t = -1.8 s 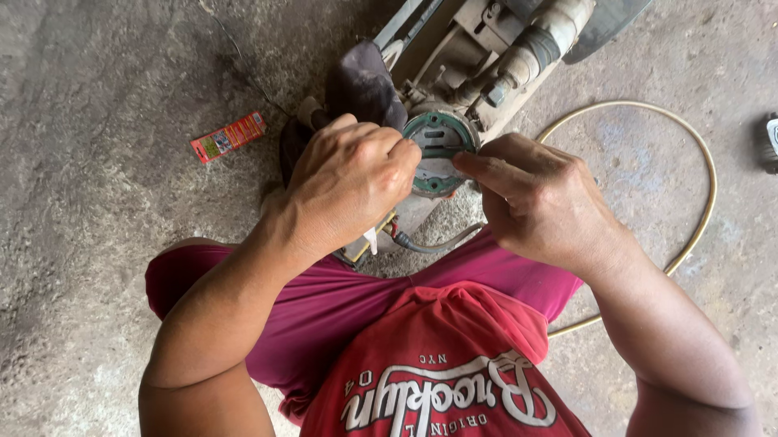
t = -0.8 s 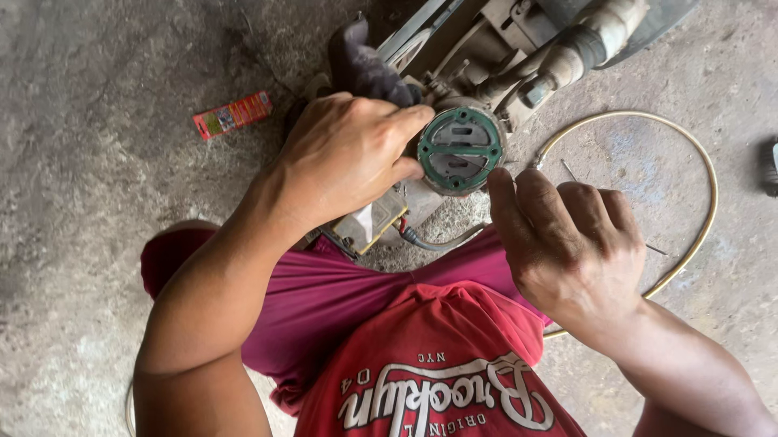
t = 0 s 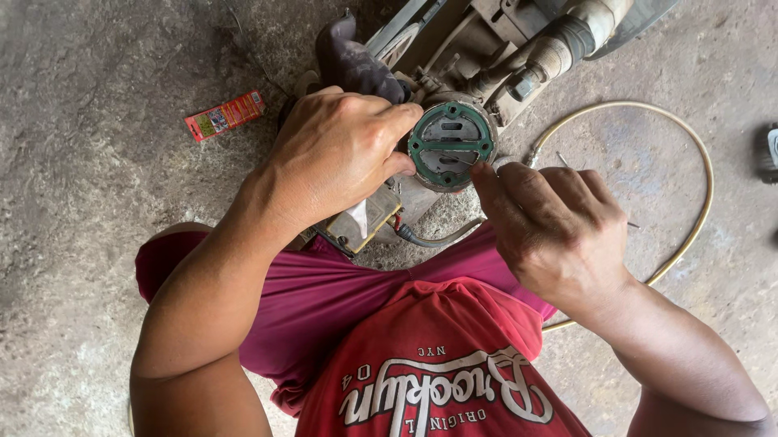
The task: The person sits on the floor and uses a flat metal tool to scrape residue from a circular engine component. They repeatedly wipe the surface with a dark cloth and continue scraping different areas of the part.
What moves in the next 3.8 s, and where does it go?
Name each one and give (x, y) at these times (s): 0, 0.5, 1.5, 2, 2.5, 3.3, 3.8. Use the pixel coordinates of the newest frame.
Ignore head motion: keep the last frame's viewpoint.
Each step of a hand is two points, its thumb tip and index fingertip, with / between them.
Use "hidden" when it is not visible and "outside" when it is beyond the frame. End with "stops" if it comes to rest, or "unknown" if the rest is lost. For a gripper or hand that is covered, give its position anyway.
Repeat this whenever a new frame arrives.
flat metal scraper blade: (631, 225) (472, 153) (542, 196) (501, 165) (525, 165) (529, 172) (491, 175)
dark cloth: (355, 67) (356, 69) (370, 74) (378, 64) (386, 84) (387, 87) (370, 80)
left hand: (411, 167)/(408, 124) (412, 167)/(406, 128) (416, 160)/(415, 166) (420, 129)/(410, 127) (449, 184)/(476, 141) (450, 197)/(476, 161) (407, 184)/(447, 163)
right hand: (493, 190)/(478, 167) (504, 179)/(481, 163) (519, 187)/(492, 170) (537, 187)/(522, 173) (568, 175)/(552, 168) (563, 187)/(555, 176) (507, 198)/(507, 170)

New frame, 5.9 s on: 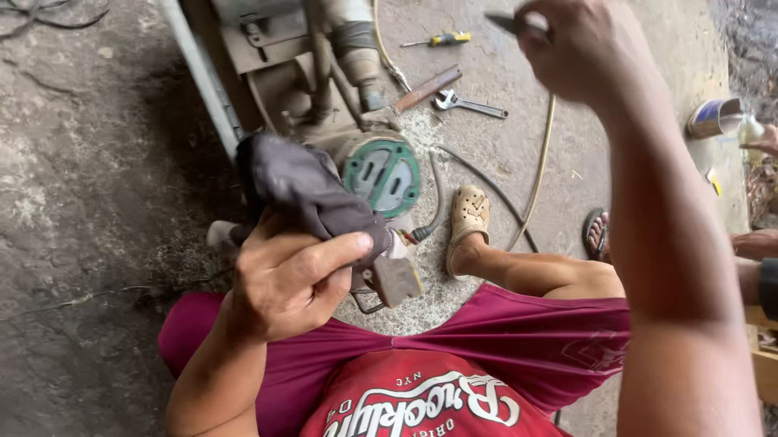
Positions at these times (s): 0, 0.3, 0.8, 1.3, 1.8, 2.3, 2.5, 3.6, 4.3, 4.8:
flat metal scraper blade: (507, 23) (444, 159) (428, 160) (427, 168) (426, 175) (428, 187) (427, 190) (432, 188) (429, 177) (429, 163)
dark cloth: (310, 188) (293, 169) (288, 163) stops
left hand: (342, 260)/(358, 242) (367, 232)/(372, 190) (367, 232)/(364, 187) (376, 236)/(369, 181) stops
right hand: (509, 14)/outside (478, 176)/(459, 160) (456, 174)/(440, 156) (460, 187)/(445, 156) (466, 203)/(450, 169) (460, 208)/(454, 181) (462, 209)/(454, 185) (458, 217)/(451, 183) (461, 215)/(454, 168) (453, 173)/(441, 160)

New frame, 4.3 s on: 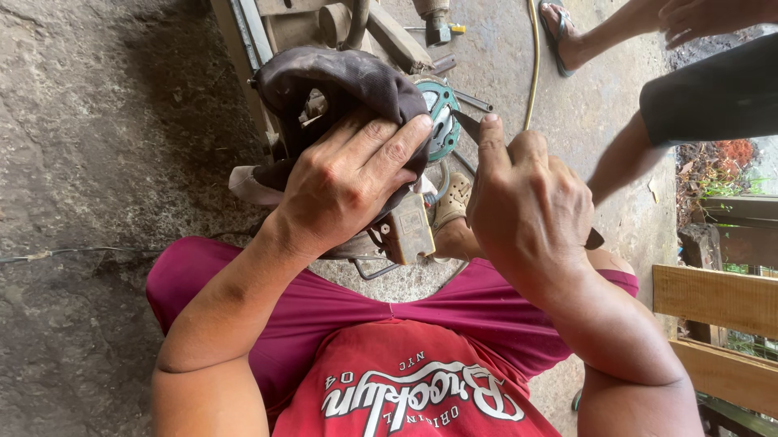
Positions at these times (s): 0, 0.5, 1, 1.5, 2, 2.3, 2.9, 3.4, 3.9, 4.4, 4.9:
flat metal scraper blade: (468, 125) (468, 113) (469, 113) (464, 118) (475, 114) (468, 110) (469, 123) (471, 135) (472, 142) (471, 142) (467, 135)
right hand: (495, 162)/(492, 118) (490, 123)/(479, 111) (492, 124)/(481, 107) (483, 139)/(479, 115) (504, 130)/(488, 113) (496, 121)/(485, 113) (495, 133)/(491, 125) (502, 146)/(487, 130) (497, 151)/(488, 137) (504, 168)/(501, 134) (489, 176)/(491, 128)

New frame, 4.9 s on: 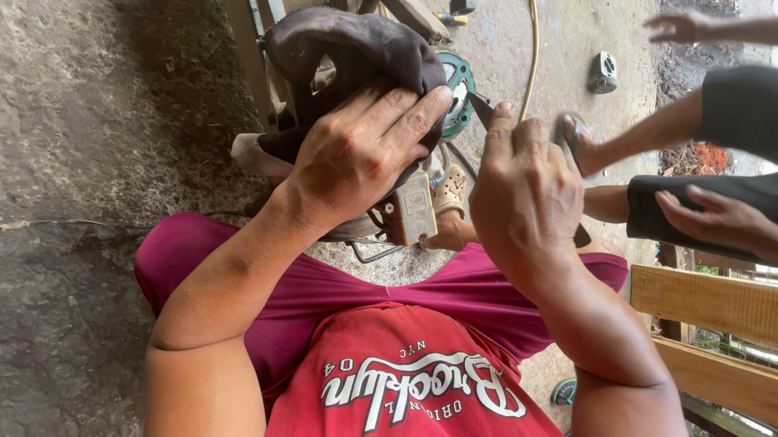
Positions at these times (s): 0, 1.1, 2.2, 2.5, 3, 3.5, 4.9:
flat metal scraper blade: (481, 109) (480, 98) (491, 90) (493, 96) (511, 85) (523, 60) (498, 91)
dark cloth: (355, 58) (360, 58) (362, 57) (362, 55) (361, 54) (367, 53) (354, 42)
left hand: (423, 154)/(447, 87) (422, 149)/(446, 85) (427, 153)/(451, 83) (428, 150)/(453, 84) (428, 151)/(453, 83) (428, 151)/(452, 82) (379, 102)/(397, 61)
right hand: (502, 152)/(507, 103) (494, 122)/(499, 100) (514, 98)/(504, 90) (517, 96)/(505, 93) (522, 100)/(521, 74) (495, 80)/(518, 49) (506, 117)/(505, 88)

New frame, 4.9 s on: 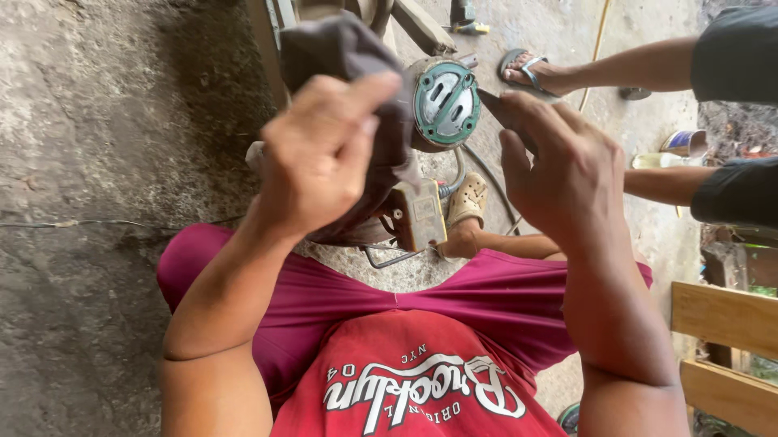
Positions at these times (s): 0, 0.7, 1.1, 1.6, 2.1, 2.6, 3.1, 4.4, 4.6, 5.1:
flat metal scraper blade: (492, 104) (479, 76) (470, 79) (463, 85) (458, 92) (474, 86) (469, 83) (470, 71) (634, 25) outside
dark cloth: (346, 63) (355, 52) (349, 51) (346, 56) (340, 55) (342, 55) (344, 55) (363, 53) (369, 54) (372, 54)
left hand: (373, 117)/(385, 79) (426, 150)/(432, 67) (427, 154)/(423, 69) (426, 158)/(418, 70) (423, 157)/(417, 72) (425, 156)/(416, 71) (423, 155)/(419, 69) (430, 157)/(435, 66) (432, 157)/(435, 62) (429, 155)/(431, 59)
right hand: (501, 129)/(498, 101) (508, 88)/(484, 71) (494, 88)/(478, 73) (491, 94)/(469, 81) (486, 105)/(466, 88) (495, 97)/(477, 81) (481, 86)/(471, 73) (508, 61)/(467, 63) (500, 51)/(471, 63) (484, 56)/(461, 60)

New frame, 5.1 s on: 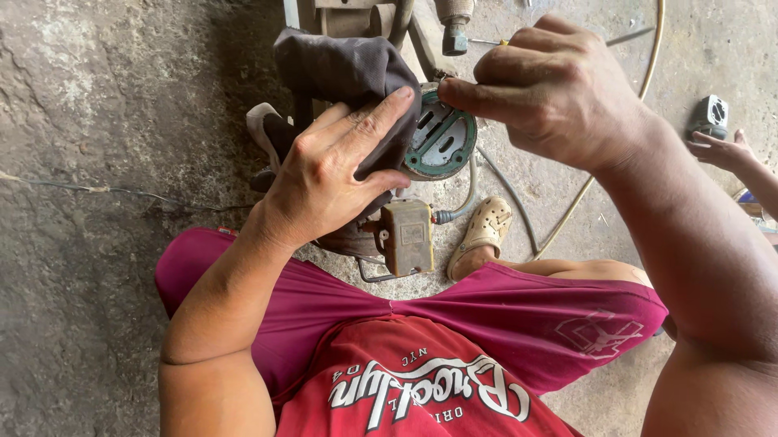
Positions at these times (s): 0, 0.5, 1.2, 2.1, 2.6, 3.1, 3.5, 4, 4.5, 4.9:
flat metal scraper blade: (626, 38) (633, 15) (472, 112) (624, 203) (626, 127) (611, 38) (648, 73) (623, 38) (627, 50) (605, 156)
left hand: (407, 185)/(404, 91) (407, 187)/(404, 90) (387, 163)/(399, 88) (384, 164)/(393, 87) (390, 166)/(393, 85) (393, 164)/(398, 82) (390, 164)/(399, 85) (389, 165)/(398, 86) (390, 167)/(399, 85) (385, 151)/(390, 77)
right hand: (467, 92)/(438, 94) (475, 82)/(442, 91) (499, 127)/(475, 103) (494, 127)/(462, 105) (493, 99)/(440, 97) (493, 94)/(448, 90) (494, 87)/(452, 90) (488, 87)/(447, 95) (483, 89)/(458, 94) (471, 126)/(446, 117)

